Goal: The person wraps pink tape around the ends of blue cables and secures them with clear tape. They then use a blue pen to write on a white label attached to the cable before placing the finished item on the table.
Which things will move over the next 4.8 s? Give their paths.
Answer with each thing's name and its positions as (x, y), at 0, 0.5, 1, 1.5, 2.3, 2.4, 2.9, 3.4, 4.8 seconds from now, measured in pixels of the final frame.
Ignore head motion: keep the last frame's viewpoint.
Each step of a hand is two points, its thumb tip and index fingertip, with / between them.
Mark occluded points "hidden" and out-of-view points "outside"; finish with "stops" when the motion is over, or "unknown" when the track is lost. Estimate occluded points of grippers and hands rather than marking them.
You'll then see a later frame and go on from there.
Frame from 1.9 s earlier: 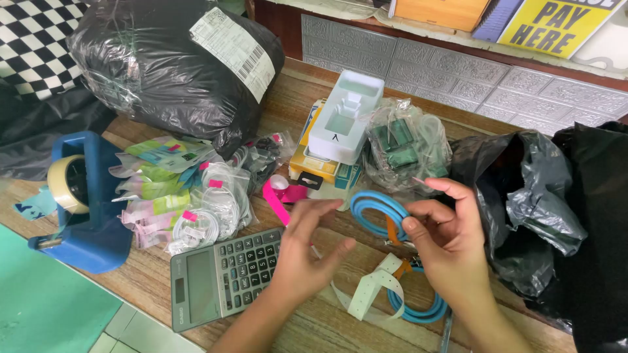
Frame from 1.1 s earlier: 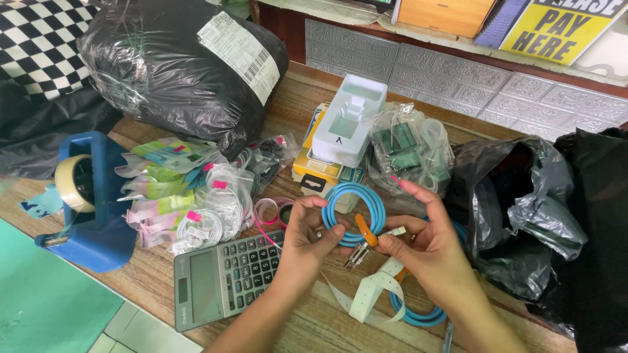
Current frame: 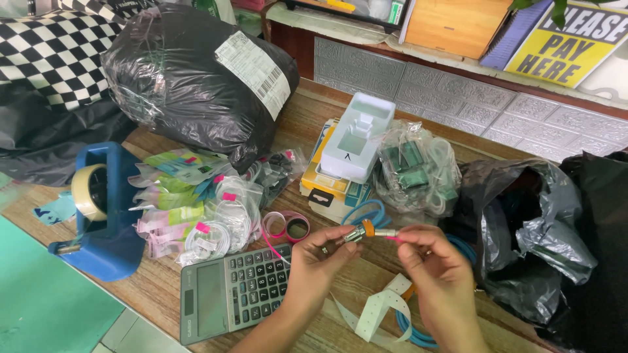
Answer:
coiled blue cable with orange strap: (365, 222) (361, 269) (364, 263) (366, 267) (369, 273) stops
small pink tape piece: (392, 238) (370, 252) (378, 248) (374, 253) (371, 258) stops
left hand: (352, 250)/(352, 230) (356, 253)/(343, 233) (359, 265)/(362, 238) (360, 269)/(367, 244) (366, 268)/(371, 243) (366, 267)/(371, 243) (367, 266)/(370, 244) stops
right hand: (400, 253)/(399, 242) (377, 268)/(378, 255) (388, 258)/(383, 246) (385, 261)/(382, 250) (381, 263)/(382, 253) (381, 265)/(380, 253) (381, 264)/(380, 253) (377, 265)/(377, 256) (377, 266)/(376, 257)

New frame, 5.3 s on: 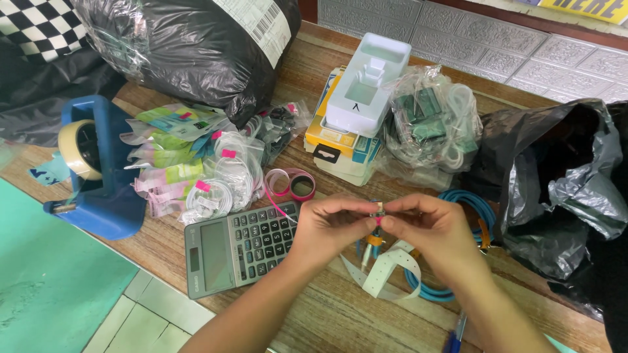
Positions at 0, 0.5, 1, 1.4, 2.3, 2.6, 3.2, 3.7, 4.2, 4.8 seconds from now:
coiled blue cable with orange strap: (374, 238) (375, 275) (377, 245) (377, 241) (375, 243) (359, 219) (344, 193) (343, 199) (345, 194) (345, 194)
pink label tape roll with white backing strip: (289, 185) (289, 185) (289, 185) (289, 185) (289, 185) (289, 185) (289, 185) (289, 185) (276, 198) (284, 204)
small pink tape piece: (379, 221) (387, 250) (381, 222) (381, 222) (382, 220) (351, 191) (333, 181) (330, 184) (315, 193) (315, 193)
left hand: (378, 224)/(375, 209) (381, 251)/(386, 208) (375, 229)/(372, 199) (383, 228)/(377, 202) (376, 223)/(378, 206) (346, 192)/(345, 182) (328, 185)/(322, 178) (327, 191)/(318, 174) (267, 172)/(262, 168) (279, 177)/(273, 178)
right hand: (381, 225)/(386, 211) (396, 252)/(386, 240) (390, 217)/(383, 210) (379, 220)/(387, 216) (388, 215)/(381, 209) (407, 209)/(403, 194) (435, 235)/(425, 222) (438, 240)/(426, 223) (377, 268)/(368, 259) (303, 239)/(304, 233)

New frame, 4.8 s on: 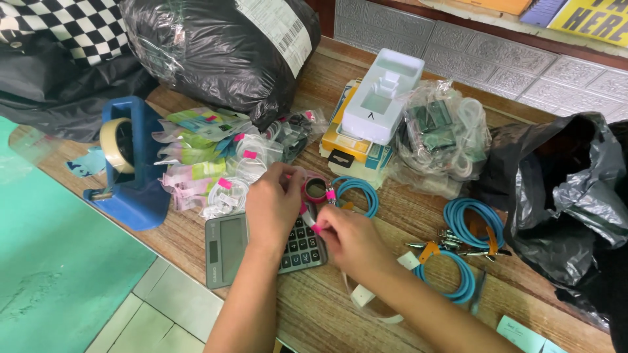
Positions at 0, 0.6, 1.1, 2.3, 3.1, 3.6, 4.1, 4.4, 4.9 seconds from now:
coiled blue cable with orange strap: (473, 225) (473, 225) (473, 225) (473, 225) (461, 216) (440, 218) (399, 207) (381, 189) (402, 202)
pink label tape roll with white backing strip: (311, 196) (354, 182) (363, 182) (345, 182) (325, 182) (313, 185) stops
small pink tape piece: (317, 227) (368, 212) (368, 217) (366, 218) hidden hidden (435, 140) (441, 135) (443, 150)
left hand: (300, 177)/(293, 178) (349, 185)/(357, 202) (358, 196)/(356, 210) (360, 201)/(355, 218) (318, 179)/(311, 185) (358, 198)/(348, 201) (382, 218)/(383, 212) (361, 194)/(368, 199) (398, 236)/(402, 187)
right hand: (319, 236)/(321, 230) (375, 220)/(379, 213) (370, 220)/(374, 205) (373, 215)/(366, 213) (454, 223)/(453, 215) (451, 224)/(460, 167) (425, 204)/(445, 141) (457, 194)/(449, 140) (397, 221)/(440, 148)

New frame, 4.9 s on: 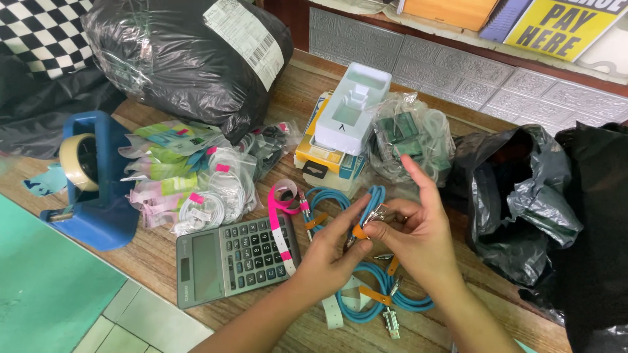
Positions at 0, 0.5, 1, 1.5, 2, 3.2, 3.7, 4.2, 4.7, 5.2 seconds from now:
coiled blue cable with orange strap: (369, 213) (295, 188) (301, 180) (356, 216) (357, 221) (348, 235) (359, 240) (247, 280) (88, 304) (122, 297)
small pink tape piece: (406, 160) (409, 174) (385, 196) (363, 216) (360, 218) (355, 226) (364, 235) (226, 312) (109, 291) (142, 291)
left hand: (367, 247)/(369, 197) (272, 191)/(284, 164) (304, 200)/(297, 173) (357, 235)/(359, 207) (354, 230)/(356, 214) (345, 226)/(350, 220) (355, 234)/(356, 231) (210, 311)/(224, 283) (87, 293)/(51, 251) (124, 291)/(79, 246)
right hand: (365, 232)/(404, 158) (410, 200)/(413, 175) (397, 212)/(396, 200) (373, 228)/(376, 198) (370, 228)/(377, 196) (361, 233)/(359, 213) (370, 239)/(378, 231) (324, 213)/(319, 191) (79, 212)/(98, 213) (78, 209)/(102, 202)

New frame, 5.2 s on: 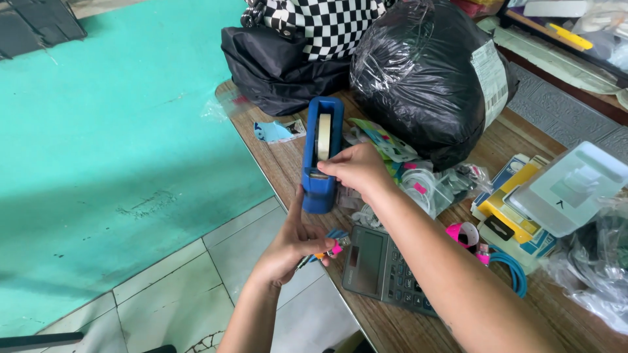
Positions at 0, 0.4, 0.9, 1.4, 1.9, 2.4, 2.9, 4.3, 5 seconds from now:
coiled blue cable with orange strap: (326, 247) (336, 254) (328, 258) (295, 251) (294, 242) (433, 246) (501, 259) stops
small pink tape piece: (337, 250) (348, 257) (338, 255) (297, 236) (295, 225) (438, 240) (509, 253) (506, 268) (510, 266)
left hand: (333, 245)/(302, 191) (345, 253)/(314, 196) (332, 254)/(309, 209) (287, 240)/(286, 232) (281, 232)/(286, 220) (424, 246)/(434, 232) (491, 258)/(502, 243) (505, 259)/(506, 252) (506, 267)/(507, 257)
right hand: (318, 165)/(327, 166) (336, 163)/(340, 164) (335, 189)/(338, 188) (334, 192)/(332, 192) (335, 208)/(331, 205) (471, 264)/(461, 259) (526, 269)/(533, 228) (519, 271)/(525, 225) (516, 274)/(525, 224)

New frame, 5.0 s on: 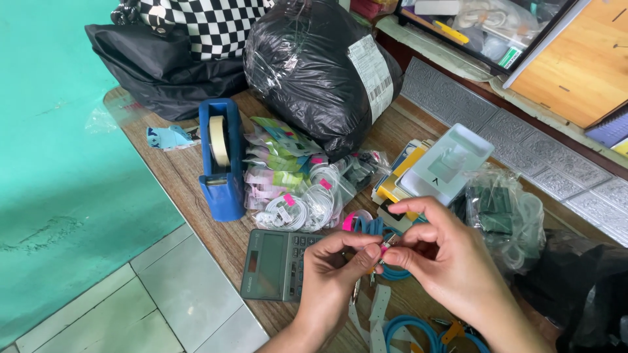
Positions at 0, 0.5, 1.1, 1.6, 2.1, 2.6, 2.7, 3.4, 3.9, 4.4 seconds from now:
coiled blue cable with orange strap: (392, 267) (392, 267) (392, 267) (392, 267) (392, 267) (392, 267) (392, 267) (392, 267) (392, 267) (367, 242)
coiled blue cable with orange strap: (373, 242) (371, 259) (356, 272) (330, 261) (332, 284) (313, 244) (317, 243) (387, 244) (408, 267) (430, 293)
small pink tape piece: (382, 251) (377, 262) (361, 264) (340, 260) (339, 271) (334, 250) (336, 248) (413, 246) (413, 272) (412, 300)
left hand: (377, 253)/(379, 243) (372, 252)/(376, 234) (349, 258)/(358, 254) (333, 267)/(339, 255) (332, 267)/(340, 270) (327, 256)/(328, 243) (333, 258)/(335, 248) (381, 255)/(351, 190) (366, 243)/(366, 233) (379, 247)/(372, 228)
right hand: (388, 258)/(391, 210) (381, 274)/(388, 233) (363, 274)/(361, 247) (343, 269)/(337, 234) (329, 280)/(343, 235) (345, 261)/(344, 251) (341, 255)/(342, 254) (412, 255)/(412, 238) (435, 254)/(437, 235) (383, 237)/(388, 216)

